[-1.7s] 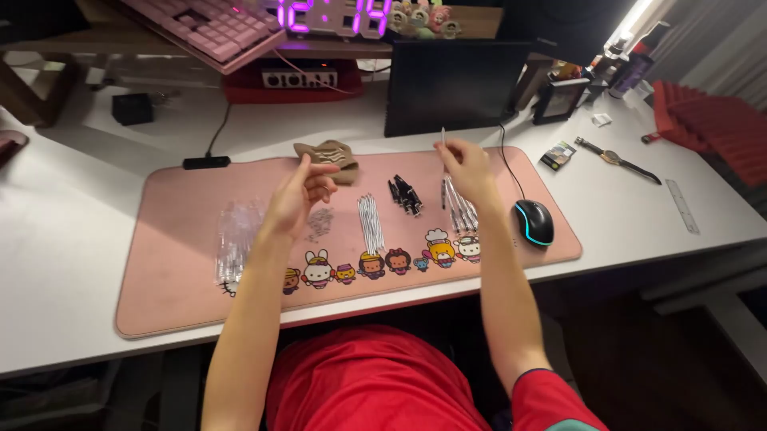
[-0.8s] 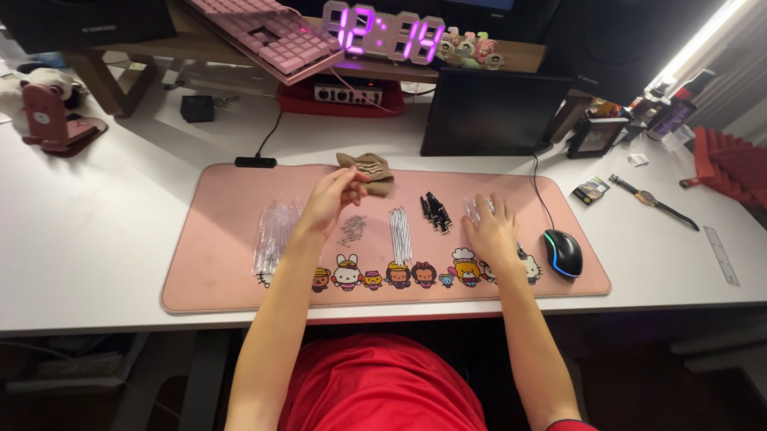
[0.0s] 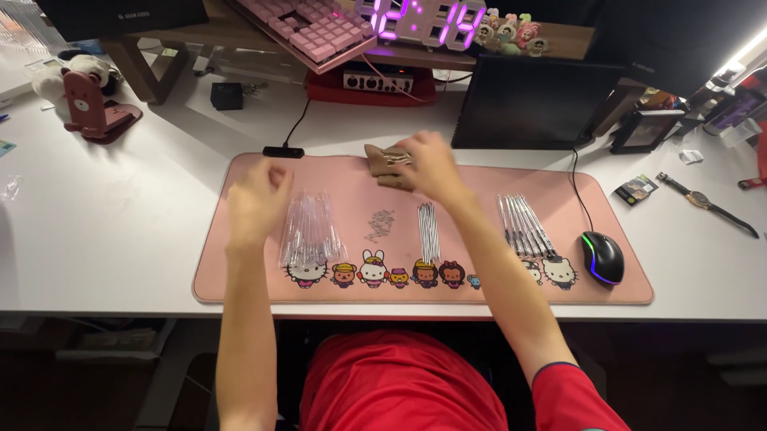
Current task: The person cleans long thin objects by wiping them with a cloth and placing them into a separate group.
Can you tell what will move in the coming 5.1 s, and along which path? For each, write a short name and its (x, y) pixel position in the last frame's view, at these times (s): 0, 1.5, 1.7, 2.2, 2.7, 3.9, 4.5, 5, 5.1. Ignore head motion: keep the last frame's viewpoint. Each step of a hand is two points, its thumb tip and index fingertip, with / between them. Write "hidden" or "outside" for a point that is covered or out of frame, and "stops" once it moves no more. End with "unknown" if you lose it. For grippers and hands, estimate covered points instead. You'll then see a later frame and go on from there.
brown cloth: (388, 166) (402, 162) (401, 162) (405, 160) (417, 156) (408, 161) (408, 162) (413, 159) (418, 156)
clear pen barrel: hidden hidden hidden (281, 171) (409, 142) (417, 142) (415, 147) (410, 158) (413, 161)
left hand: (292, 176)/(282, 177) (273, 219)/(263, 228) (272, 218)/(264, 227) (274, 183)/(263, 191) (416, 151)/(407, 150) (401, 165)/(401, 166) (400, 166)/(394, 169) (403, 169)/(399, 180) (406, 173)/(400, 182)
right hand: (399, 168)/(399, 149) (414, 144)/(417, 140) (414, 144)/(416, 140) (420, 142)/(422, 137) (418, 139)/(417, 134) (412, 143)/(406, 135) (414, 142)/(407, 135) (429, 138)/(423, 130) (438, 138)/(430, 132)

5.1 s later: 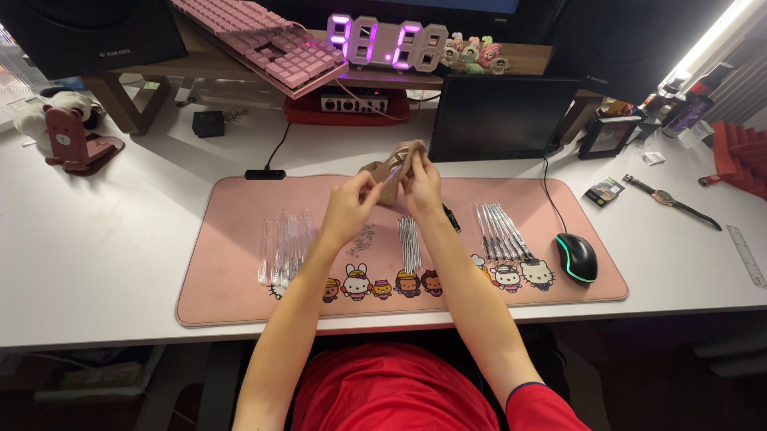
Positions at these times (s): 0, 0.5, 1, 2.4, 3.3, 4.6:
clear pen barrel: (389, 175) (387, 172) (387, 162) (380, 176) (363, 168) (378, 169)
left hand: (383, 186)/(378, 196) (377, 181)/(374, 191) (383, 181)/(376, 188) (377, 182)/(371, 192) (375, 168)/(370, 158) (384, 178)/(380, 176)
right hand: (414, 152)/(406, 147) (415, 150)/(409, 143) (388, 155)/(382, 150) (404, 153)/(398, 148) (394, 156)/(387, 155) (390, 156)/(385, 160)

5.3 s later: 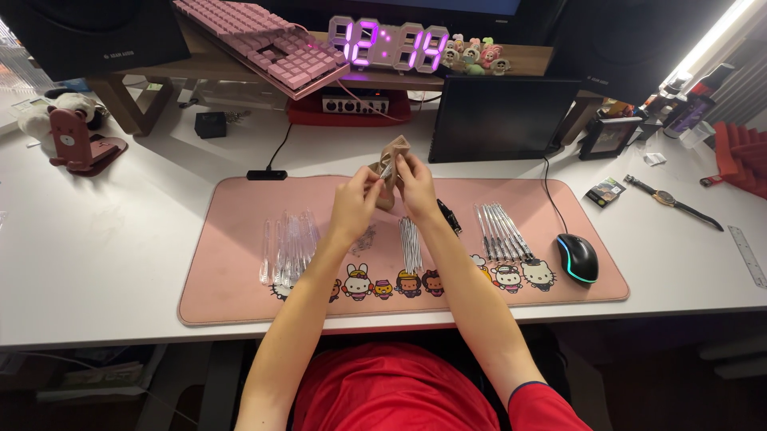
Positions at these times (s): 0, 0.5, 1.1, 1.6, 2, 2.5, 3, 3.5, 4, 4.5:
brown cloth: (389, 170) (388, 173) (376, 182) stops
clear pen barrel: (386, 172) (380, 173) (350, 150) (336, 150) (339, 148) (341, 151) (360, 157) (368, 167) (358, 163) (367, 166)
small metal spring: hidden hidden hidden hidden hidden hidden (383, 192) (381, 179) stops
left hand: (383, 182)/(382, 182) (378, 181)/(377, 180) (346, 155)/(346, 155) (333, 153)/(333, 152) (335, 150)/(337, 151) (337, 154)/(339, 154) (362, 164)/(365, 157) (384, 179)/(382, 178) (373, 169)/(374, 171) (382, 175)/(382, 177)
right hand: (396, 156)/(389, 153) (390, 159)/(390, 162) (380, 167)/(377, 162) (362, 245)/(363, 237) (357, 253)/(361, 247) (359, 251)/(363, 249) (387, 197)/(384, 203) (384, 185)/(380, 193) (378, 185)/(379, 178) (387, 179)/(389, 172)

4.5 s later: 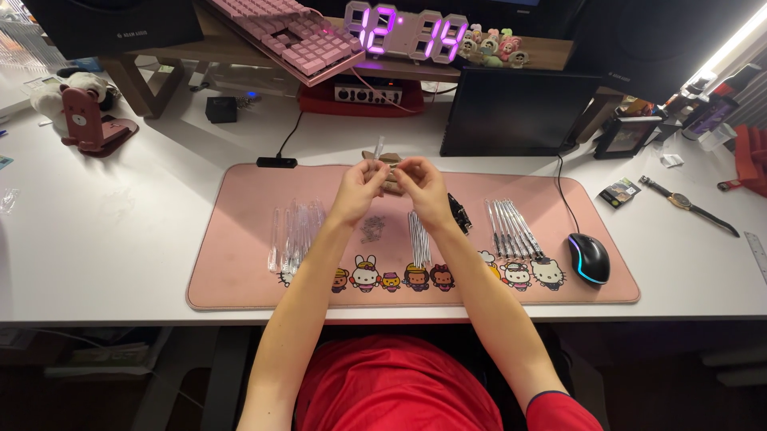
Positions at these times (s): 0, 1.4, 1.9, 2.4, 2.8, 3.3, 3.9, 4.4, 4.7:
clear pen barrel: (376, 157) (398, 178) (399, 177) (398, 177) (381, 170) (367, 158) (377, 254) (380, 261) (381, 263)
small metal spring: (392, 168) (416, 163) (412, 163) (410, 163) hidden hidden hidden hidden hidden
left hand: (391, 167)/(391, 169) (395, 179)/(411, 189) (395, 181)/(410, 190) (394, 179)/(410, 189) (384, 170)/(394, 166) (376, 158)/(373, 156) (382, 258)/(377, 254) (383, 267)/(376, 263) (383, 269)/(376, 263)
right hand: (396, 171)/(398, 165) (420, 161)/(423, 154) (415, 163)/(417, 157) (413, 164)/(413, 159) (418, 160)/(416, 150) (430, 206)/(434, 209) (417, 234)/(432, 244) (419, 238)/(428, 244) (420, 233)/(428, 237)

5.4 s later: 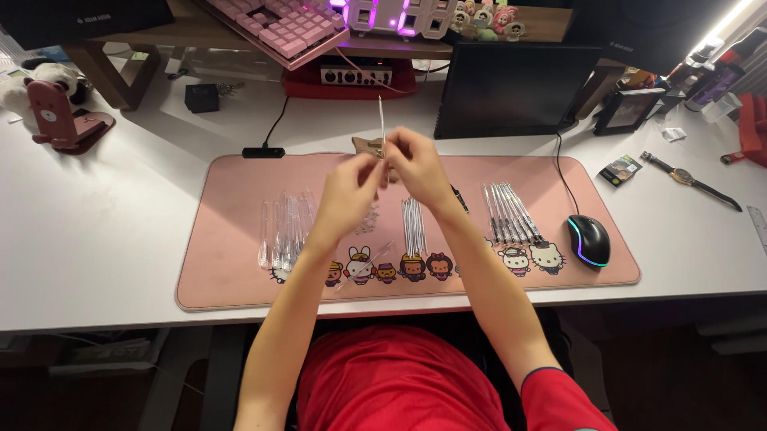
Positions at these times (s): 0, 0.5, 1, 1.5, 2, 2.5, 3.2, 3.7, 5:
brown cloth: (372, 151) (371, 166) (393, 153) stops
thin white pen refill: (382, 128) (356, 120) (385, 127) (395, 139) (396, 136) (396, 139) (388, 156) (392, 156) (392, 171)
left hand: (385, 167)/(392, 174) (357, 143)/(361, 146) (379, 149)/(382, 152) (385, 159)/(385, 159) (383, 161)/(383, 158) (386, 162)/(386, 161) (389, 164)/(384, 165) (388, 166)/(388, 169) (389, 172)/(405, 160)
right hand: (382, 150)/(379, 158) (364, 162)/(366, 151) (396, 137)/(395, 128) (388, 146)/(384, 148) (389, 145)/(386, 145) (394, 140)/(389, 142) (396, 140)/(394, 139) (401, 137)/(398, 138) (404, 137)/(398, 138)

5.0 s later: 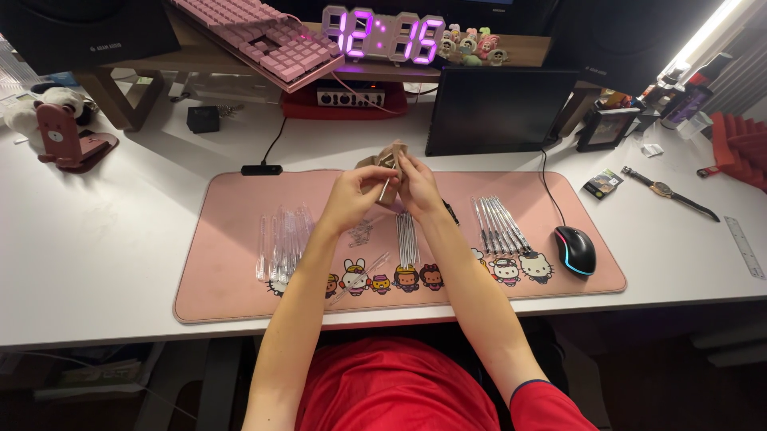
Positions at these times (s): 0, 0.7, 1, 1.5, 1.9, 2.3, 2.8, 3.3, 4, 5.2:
clear pen barrel: (363, 273) (363, 273) (363, 273) (363, 273) (363, 273) (363, 273) (363, 273) (363, 273) (363, 273) (382, 260)
thin white pen refill: (387, 183) (375, 171) (374, 167) (383, 171) (381, 164) (386, 173) (382, 164) (387, 172) (380, 169) (409, 171)
left hand: (385, 184)/(400, 172) (386, 170)/(379, 164) (382, 167)/(377, 167) (384, 176)/(382, 175) (381, 176)/(379, 172) (385, 182)/(384, 179) (384, 178)/(381, 175) (384, 182)/(384, 180) (379, 179)/(379, 175) (394, 261)/(378, 248)
right hand: (399, 151)/(393, 153) (388, 152)/(384, 152) (381, 158)/(376, 157) (389, 157)/(384, 156) (380, 163)/(377, 166) (394, 153)/(389, 155) (384, 162)/(381, 164) (397, 149)/(393, 152) (401, 142)/(403, 142) (420, 146)/(418, 144)

